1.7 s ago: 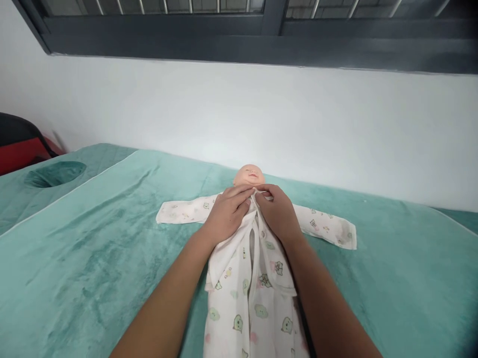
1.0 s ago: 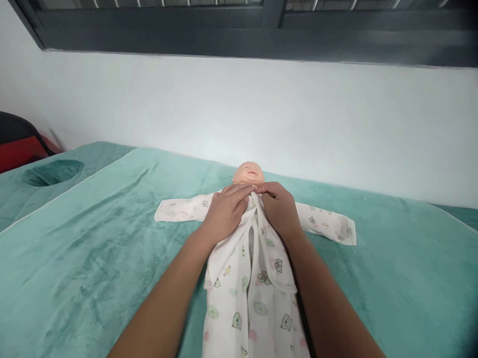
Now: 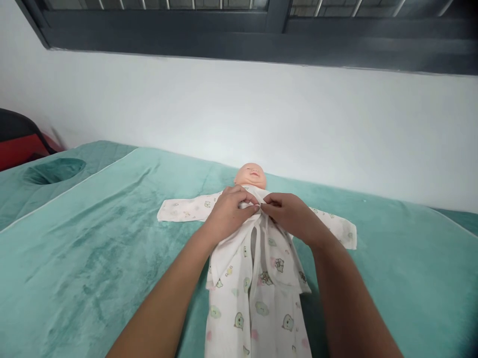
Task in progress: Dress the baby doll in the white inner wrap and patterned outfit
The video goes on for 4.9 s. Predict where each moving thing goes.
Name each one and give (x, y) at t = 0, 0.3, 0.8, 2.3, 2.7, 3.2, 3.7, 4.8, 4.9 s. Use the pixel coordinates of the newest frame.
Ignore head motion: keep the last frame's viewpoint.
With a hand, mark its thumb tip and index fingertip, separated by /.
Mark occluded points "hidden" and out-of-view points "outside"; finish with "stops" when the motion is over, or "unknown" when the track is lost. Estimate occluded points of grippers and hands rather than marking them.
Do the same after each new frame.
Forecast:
left hand: (257, 207)/(260, 208) (258, 200)/(258, 203) (258, 200)/(256, 203) (251, 225)/(254, 221) (260, 238)/(264, 233) (265, 230)/(261, 234) (267, 226)/(264, 223) (266, 227)/(262, 224) (263, 228)/(262, 224)
right hand: (264, 208)/(276, 216) (262, 198)/(265, 206) (262, 200)/(261, 205) (254, 237)/(272, 236) (271, 231)/(278, 244) (264, 223)/(270, 237) (268, 218)/(268, 234) (256, 236)/(265, 228) (255, 237)/(264, 227)

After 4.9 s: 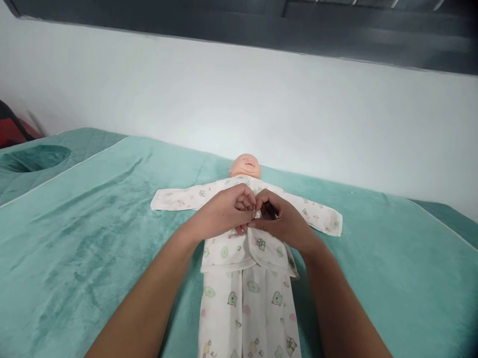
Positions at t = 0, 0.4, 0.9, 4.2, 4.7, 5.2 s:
right hand: (250, 222)/(259, 213) (260, 212)/(261, 211) (261, 202)/(262, 206) (316, 276)/(313, 260) (325, 285)/(320, 267) (327, 266)/(317, 254)

